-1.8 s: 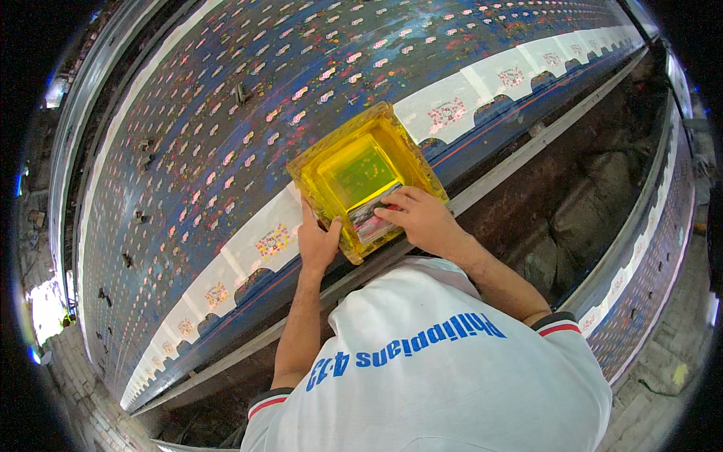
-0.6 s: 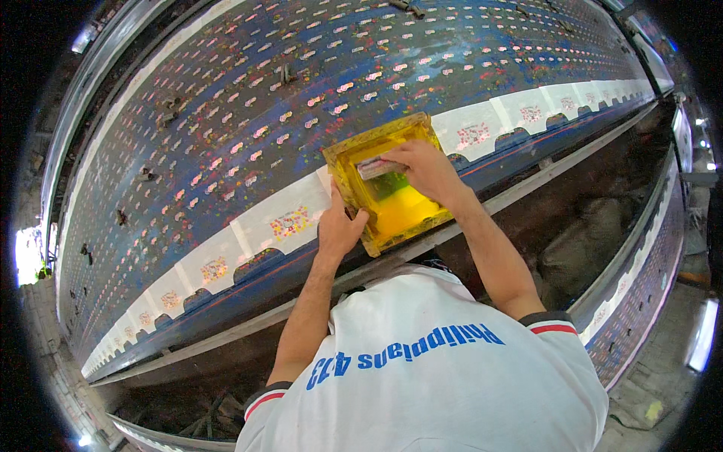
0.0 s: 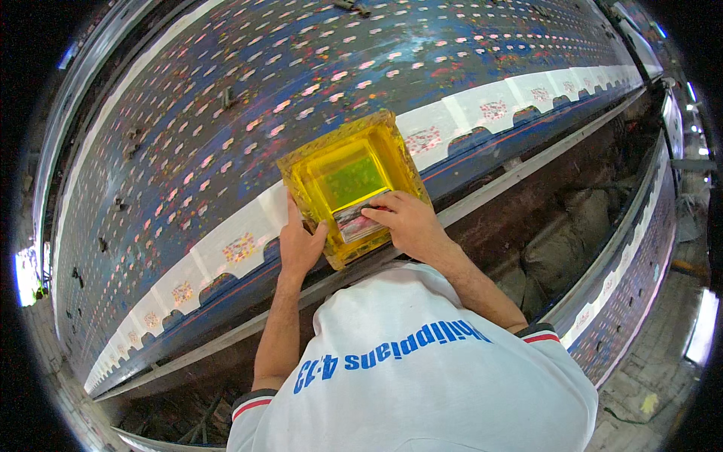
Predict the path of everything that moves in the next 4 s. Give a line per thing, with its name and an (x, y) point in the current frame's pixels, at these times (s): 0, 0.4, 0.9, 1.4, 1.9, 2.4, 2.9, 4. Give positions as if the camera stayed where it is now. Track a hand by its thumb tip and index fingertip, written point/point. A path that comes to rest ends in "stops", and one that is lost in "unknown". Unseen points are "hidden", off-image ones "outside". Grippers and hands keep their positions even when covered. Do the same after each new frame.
yellow screen-printing frame: (354, 186) (422, 152) (411, 154) (415, 154) (421, 154) (484, 123) (478, 125) (486, 125)
small ink-stained squeegee: (364, 218) (433, 179) (435, 181) (414, 135) (436, 179) (498, 145) (506, 141) (503, 139)
left hand: (323, 221)/(284, 186) (387, 183)/(352, 151) (382, 184)/(351, 151) (391, 183)/(354, 151) (394, 184)/(354, 153) (457, 151)/(425, 116) (459, 146)/(431, 112) (470, 147)/(434, 118)
right hand: (387, 221)/(367, 214) (454, 186)/(438, 175) (451, 192)/(438, 177) (430, 134)/(414, 125) (458, 186)/(441, 174) (515, 155)/(503, 141) (517, 152)/(509, 137) (519, 145)/(507, 135)

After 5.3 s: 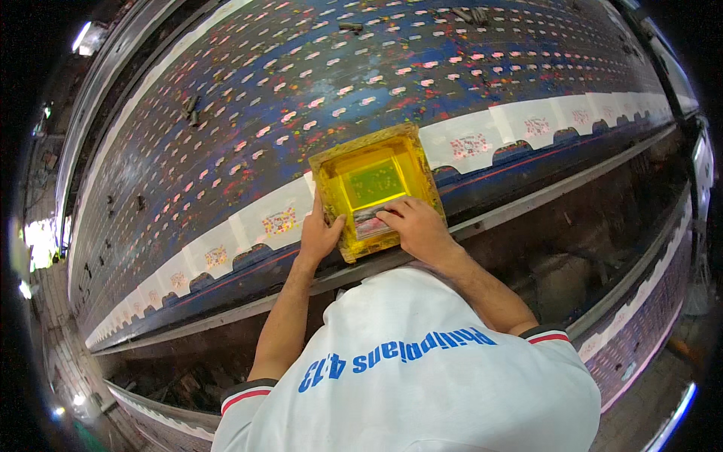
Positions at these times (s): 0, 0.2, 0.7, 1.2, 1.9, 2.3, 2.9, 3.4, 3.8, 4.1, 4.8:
yellow screen-printing frame: (375, 190) (374, 190) (375, 188) (374, 188) (378, 187) (380, 187) (458, 157) (455, 157) (460, 156) stops
small ink-stained squeegee: (380, 219) (371, 195) (353, 177) (375, 200) (390, 217) (393, 220) (480, 182) (481, 180) (477, 174) (468, 137) (483, 181)
left hand: (341, 218)/(316, 183) (344, 215)/(317, 182) (336, 204)/(317, 177) (327, 202)/(316, 178) (339, 202)/(320, 183) (346, 211)/(316, 179) (426, 180)/(397, 144) (425, 181)/(402, 144) (432, 180)/(405, 142) stops
right hand: (398, 229)/(381, 217) (393, 203)/(374, 191) (373, 180)/(353, 170) (398, 204)/(378, 195) (415, 224)/(394, 212) (414, 228)/(394, 214) (498, 191)/(484, 178) (498, 187)/(483, 174) (496, 184)/(481, 172) (483, 141)/(471, 129) (501, 188)/(485, 177)

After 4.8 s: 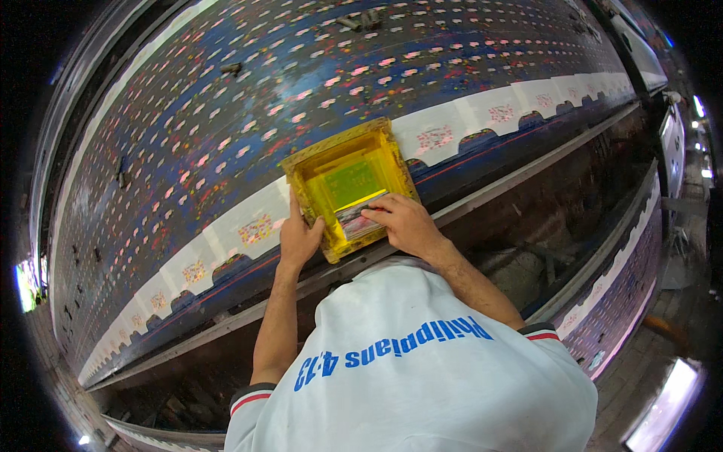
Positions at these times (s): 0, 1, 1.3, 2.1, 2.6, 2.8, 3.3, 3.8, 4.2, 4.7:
yellow screen-printing frame: (350, 188) (424, 152) (428, 152) (432, 151) (474, 131) (495, 125) (486, 127) (489, 127) (492, 127) (526, 112)
small ink-stained squeegee: (365, 218) (446, 176) (446, 175) (446, 175) (488, 156) (508, 147) (510, 146) (494, 108) (508, 144) (539, 134)
left hand: (320, 218)/(287, 185) (397, 177)/(372, 143) (400, 177)/(373, 141) (406, 176)/(371, 146) (443, 158)/(413, 122) (467, 148)/(441, 114) (469, 145)/(446, 112) (472, 147)/(443, 114) (474, 147)/(446, 115) (502, 133)/(481, 100)
right hand: (387, 223)/(367, 214) (463, 182)/(448, 172) (464, 178)/(448, 171) (467, 179)/(449, 169) (502, 162)/(489, 151) (521, 154)/(510, 143) (520, 153)/(510, 142) (509, 109)/(495, 101) (524, 148)/(510, 139) (549, 139)/(540, 129)

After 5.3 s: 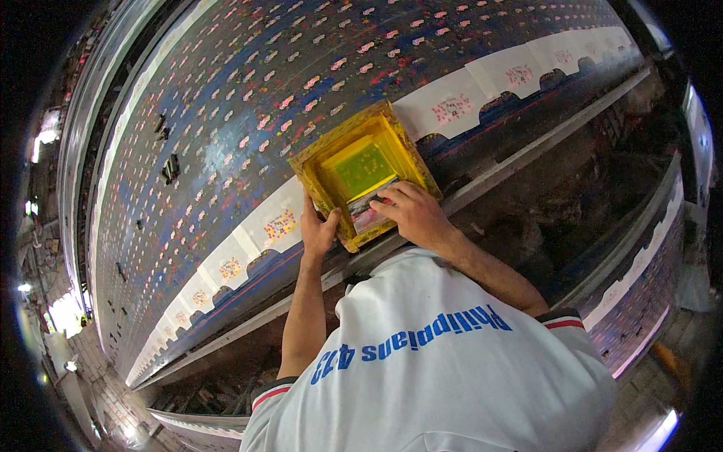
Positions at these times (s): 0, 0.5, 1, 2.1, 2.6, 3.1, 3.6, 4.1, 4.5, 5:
yellow screen-printing frame: (363, 174) (363, 174) (310, 213) (266, 267) (266, 259) (258, 265) (260, 257) (297, 206) (369, 173) (366, 174)
small ink-stained squeegee: (374, 209) (374, 207) (332, 249) (300, 284) (300, 279) (291, 282) (293, 278) (330, 239) (390, 213) (380, 210)
white printed fabric piece: (375, 151) (375, 151) (375, 151) (356, 161) stops
left hand: (335, 208)/(307, 180) (335, 206)/(309, 179) (288, 252)/(264, 232) (265, 308)/(242, 300) (264, 301)/(240, 292) (260, 306)/(237, 299) (258, 300)/(236, 291) (274, 248)/(247, 228) (342, 207)/(308, 176) (342, 207)/(307, 176)
right hand: (392, 212)/(374, 204) (390, 212)/(374, 203) (347, 267)/(331, 250) (320, 205)/(320, 195) (324, 196)/(330, 190) (320, 185)/(325, 182) (324, 184)/(326, 183) (383, 185)/(377, 179) (426, 210)/(425, 194) (403, 213)/(386, 202)

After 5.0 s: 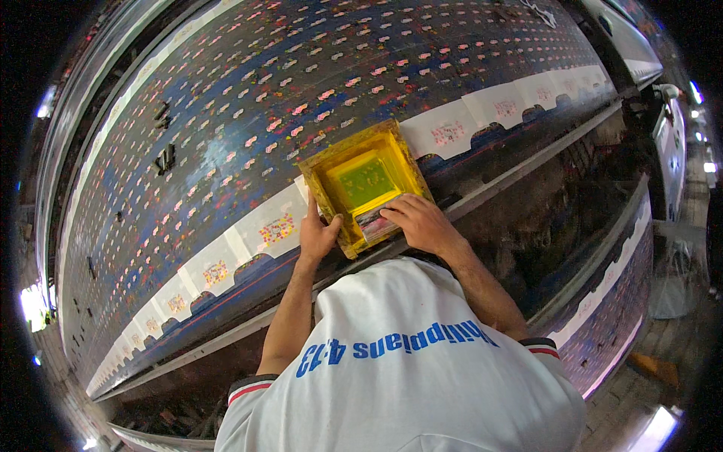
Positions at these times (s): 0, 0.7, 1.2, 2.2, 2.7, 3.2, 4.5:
yellow screen-printing frame: (365, 188) (365, 188) (371, 188) (376, 181) (440, 146) (437, 146) (446, 146)
small ink-stained squeegee: (380, 220) (361, 180) (364, 184) (387, 208) (461, 169) (458, 168) (460, 159)
left hand: (338, 217)/(307, 184) (341, 217)/(308, 186) (345, 215)/(310, 187) (347, 213)/(314, 181) (415, 171)/(387, 138) (413, 170)/(390, 138) (424, 169)/(393, 142)
right hand: (401, 224)/(386, 213) (381, 180)/(364, 172) (385, 182)/(367, 177) (407, 210)/(391, 200) (476, 172)/(463, 163) (472, 171)/(459, 163) (478, 161)/(462, 153)

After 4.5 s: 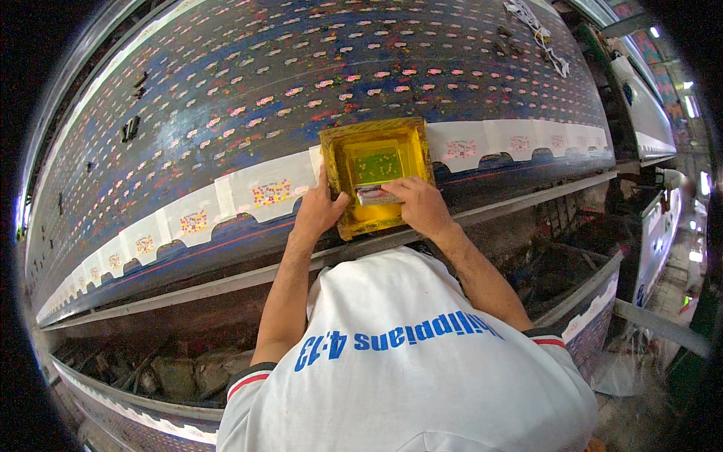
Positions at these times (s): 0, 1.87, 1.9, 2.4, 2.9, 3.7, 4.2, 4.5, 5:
yellow screen-printing frame: (376, 175) (446, 163) (447, 163) (448, 160) (507, 148) (496, 153) (508, 153) (508, 153) (532, 147)
small ink-stained squeegee: (382, 193) (450, 141) (452, 138) (465, 183) (516, 172) (523, 173) (513, 136) (519, 163) (542, 170)
left hand: (343, 194)/(320, 160) (418, 179)/(399, 143) (419, 179)/(401, 142) (419, 177)/(398, 140) (475, 164)/(460, 127) (477, 166)/(464, 134) (490, 165)/(474, 133) (487, 165)/(471, 134) (507, 161)/(492, 126)
right hand: (401, 199)/(386, 187) (469, 146)/(455, 135) (469, 141)/(455, 130) (477, 189)/(467, 177) (527, 179)/(519, 167) (531, 182)/(524, 170) (526, 140)/(516, 130) (530, 170)/(521, 159) (550, 176)/(544, 165)

